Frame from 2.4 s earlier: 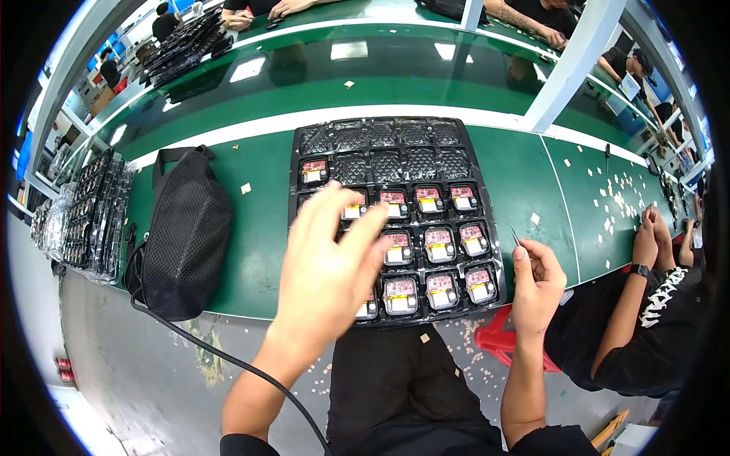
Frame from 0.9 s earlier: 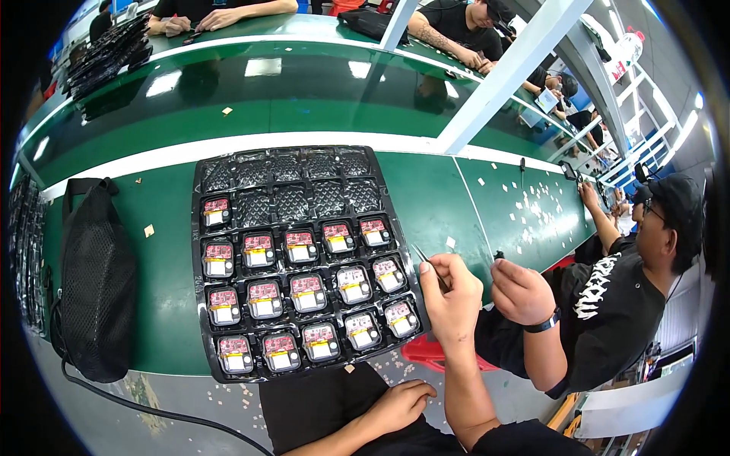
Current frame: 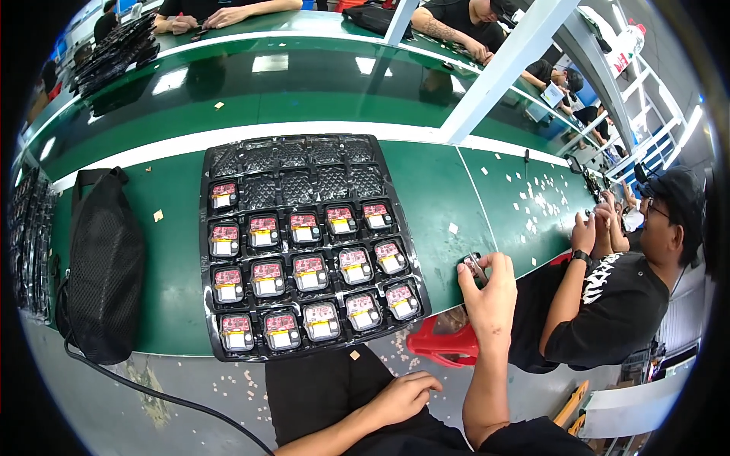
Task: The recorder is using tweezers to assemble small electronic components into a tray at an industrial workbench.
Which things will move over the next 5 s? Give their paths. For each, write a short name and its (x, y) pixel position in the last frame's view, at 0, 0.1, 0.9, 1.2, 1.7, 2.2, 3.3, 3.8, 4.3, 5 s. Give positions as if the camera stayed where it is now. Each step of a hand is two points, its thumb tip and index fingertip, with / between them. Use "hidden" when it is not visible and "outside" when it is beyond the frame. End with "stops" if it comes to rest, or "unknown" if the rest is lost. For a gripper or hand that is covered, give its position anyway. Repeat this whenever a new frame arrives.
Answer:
metal tweezers: (479, 271) (480, 272) (403, 366) (386, 369) (378, 369) stops
black module with red circuit board: (472, 269) (470, 270) (371, 384) (359, 384) (358, 383) hidden (359, 380) (353, 380) (356, 382) (359, 382)
left hand: (424, 392)/(438, 387) (424, 393)/(438, 388) (372, 406)/(366, 359) (373, 408)/(346, 365) (374, 407)/(346, 365) unknown
right hand: (464, 270)/(485, 264) (460, 274)/(483, 264) (387, 398)/(396, 363) (384, 375)/(387, 361) (379, 373)/(383, 362) stops

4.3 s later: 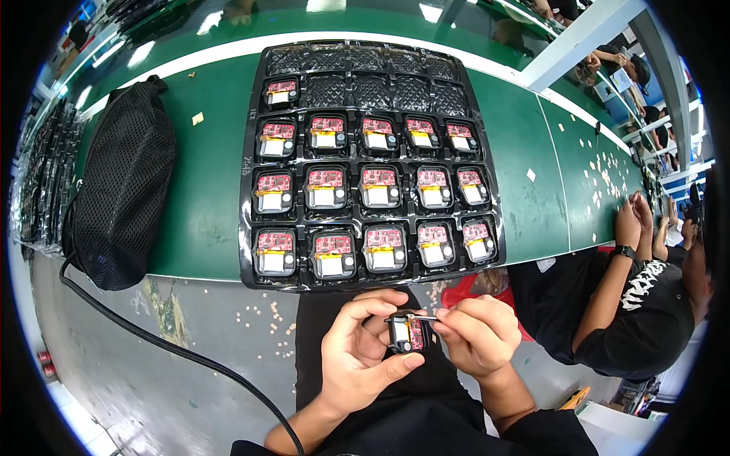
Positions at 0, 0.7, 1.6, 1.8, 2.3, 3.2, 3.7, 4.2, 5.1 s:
metal tweezers: (429, 318) (428, 319) (432, 318) (432, 319) (432, 317) (430, 318) (556, 230) (543, 218) hidden
black module with red circuit board: (407, 332) (410, 333) (413, 332) (414, 332) (416, 330) (415, 331) (395, 342) (312, 96) (325, 91)
black module with red circuit board: hidden hidden hidden hidden hidden (552, 204) (552, 202) (543, 208) (551, 221)
left hand: (419, 363)/(392, 309) (422, 363)/(398, 308) (422, 360)/(398, 306) (424, 360)/(398, 307) (426, 357)/(402, 304) (426, 356)/(400, 304) (417, 372)/(376, 318) (327, 106)/(311, 86) (376, 169)/(385, 124)
right hand: (426, 323)/(439, 312) (429, 326)/(441, 313) (431, 321)/(442, 313) (430, 321)/(441, 313) (434, 320)/(444, 312) (433, 324)/(441, 313) (539, 218)/(558, 208) (532, 207)/(545, 200) (525, 234)/(551, 212)

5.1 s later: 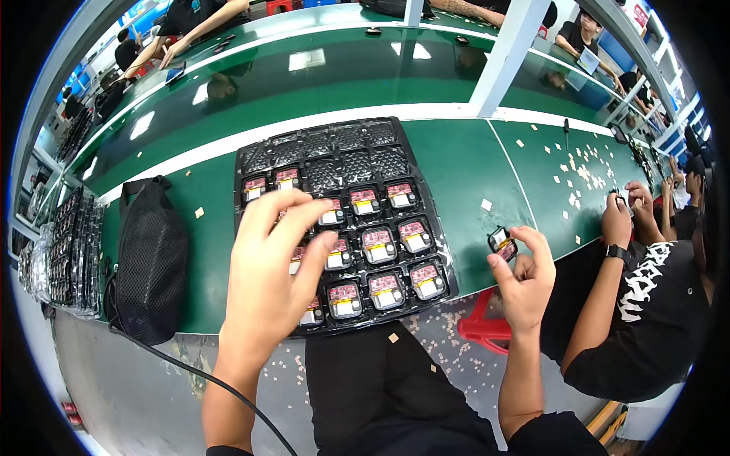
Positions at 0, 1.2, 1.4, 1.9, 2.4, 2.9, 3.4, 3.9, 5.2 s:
metal tweezers: hidden (402, 348) (402, 350) (399, 348) (399, 351) (407, 346) (476, 231) (470, 231) (497, 209)
black module with red circuit board: (502, 244) (372, 365) (372, 367) (368, 365) (373, 368) (364, 374) (324, 219) (318, 172) (319, 175)
left hand: (318, 244)/(315, 210) (391, 396)/(373, 337) (390, 397)/(373, 338) (389, 393)/(372, 337) (393, 397)/(374, 339) (384, 407)/(362, 350) (329, 241)/(308, 220) (329, 193)/(321, 182) (465, 385)/(472, 376)
right hand: (487, 260)/(509, 232) (416, 346)/(408, 342) (414, 349)/(407, 345) (406, 351)/(406, 342) (404, 354)/(406, 344) (415, 346)/(419, 332) (475, 238)/(473, 228) (471, 240)/(471, 230) (488, 210)/(494, 207)

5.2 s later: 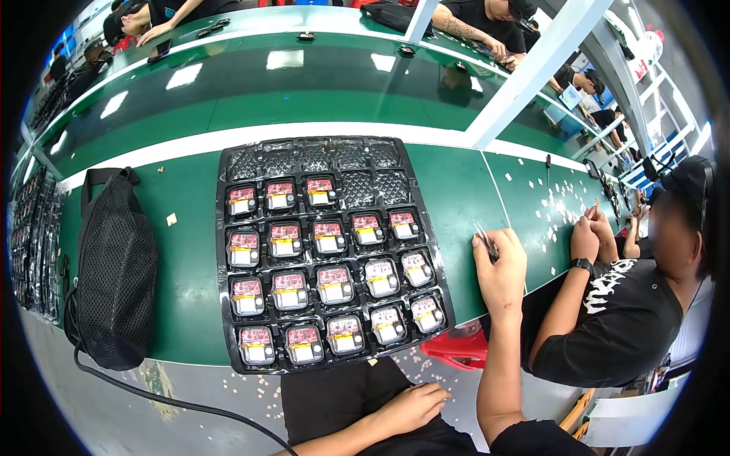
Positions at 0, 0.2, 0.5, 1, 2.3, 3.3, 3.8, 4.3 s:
metal tweezers: (487, 242) (486, 240) (490, 240) (485, 251) (484, 256) (478, 267) (496, 246) (454, 410)
black module with red circuit board: hidden hidden hidden hidden hidden (496, 232) (492, 242) (403, 406)
left hand: (442, 404)/(449, 396) (443, 403)/(449, 395) (442, 402)/(449, 394) (441, 402)/(450, 393) (443, 401)/(449, 392) (440, 400)/(448, 390) (441, 401)/(450, 393) (382, 430)/(383, 371)
right hand: (479, 241)/(484, 239) (479, 239)/(483, 241) (482, 240)/(486, 239) (477, 246)/(478, 234) (475, 251)/(475, 240) (459, 262)/(469, 255) (486, 243)/(498, 226) (405, 427)/(405, 381)

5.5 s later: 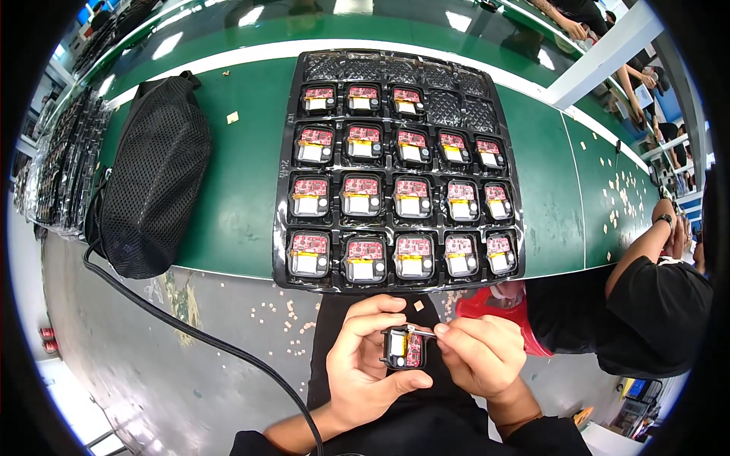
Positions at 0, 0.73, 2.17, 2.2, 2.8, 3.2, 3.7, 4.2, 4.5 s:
metal tweezers: (428, 333) (429, 337) (468, 122) (465, 117) (541, 161) (541, 202) (543, 203) (563, 210) (554, 237)
black module with red circuit board: (405, 349) (404, 352) (447, 111) stops
left hand: (432, 382)/(401, 317) (434, 390)/(393, 316) (465, 372)/(470, 348) (467, 372)/(473, 348) (465, 341)/(474, 325) (461, 341)/(466, 326) stops
right hand: (437, 340)/(440, 328) (437, 338)/(440, 328) (471, 131)/(474, 118) (465, 126)/(467, 114) (527, 165)/(526, 151) (540, 204)/(542, 198) (539, 204)/(542, 200) (555, 212)/(564, 213) (553, 183)/(570, 181)

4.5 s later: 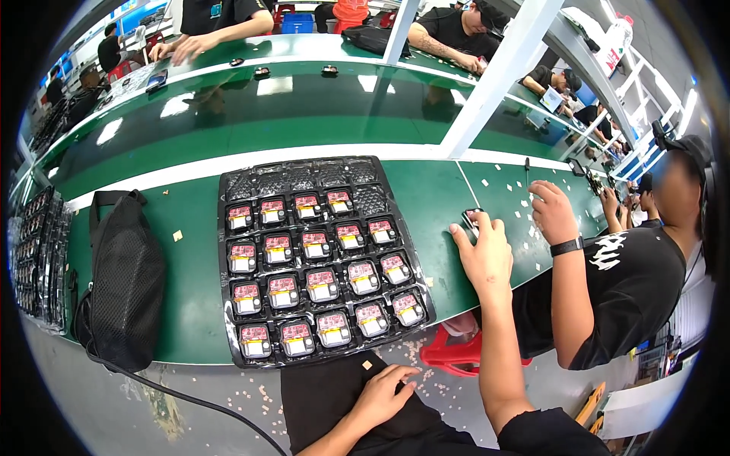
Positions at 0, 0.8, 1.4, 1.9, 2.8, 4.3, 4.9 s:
metal tweezers: (464, 276) (419, 385) (373, 378) (365, 377) (370, 378) (381, 197) (432, 239)
black module with red circuit board: (472, 219) (383, 391) (339, 400) (347, 394) (346, 394) (376, 200) (372, 198)
left hand: (414, 384)/(415, 370) (394, 424)/(366, 370) (331, 428)/(327, 372) (342, 419)/(330, 370) (345, 414)/(333, 367) (422, 395)/(426, 378) (416, 391)/(418, 376)
right hand: (457, 229)/(475, 220) (390, 422)/(404, 377) (374, 390)/(369, 366) (380, 378)/(372, 371) (382, 380)/(376, 369) (388, 203)/(379, 194) (442, 247)/(436, 233)

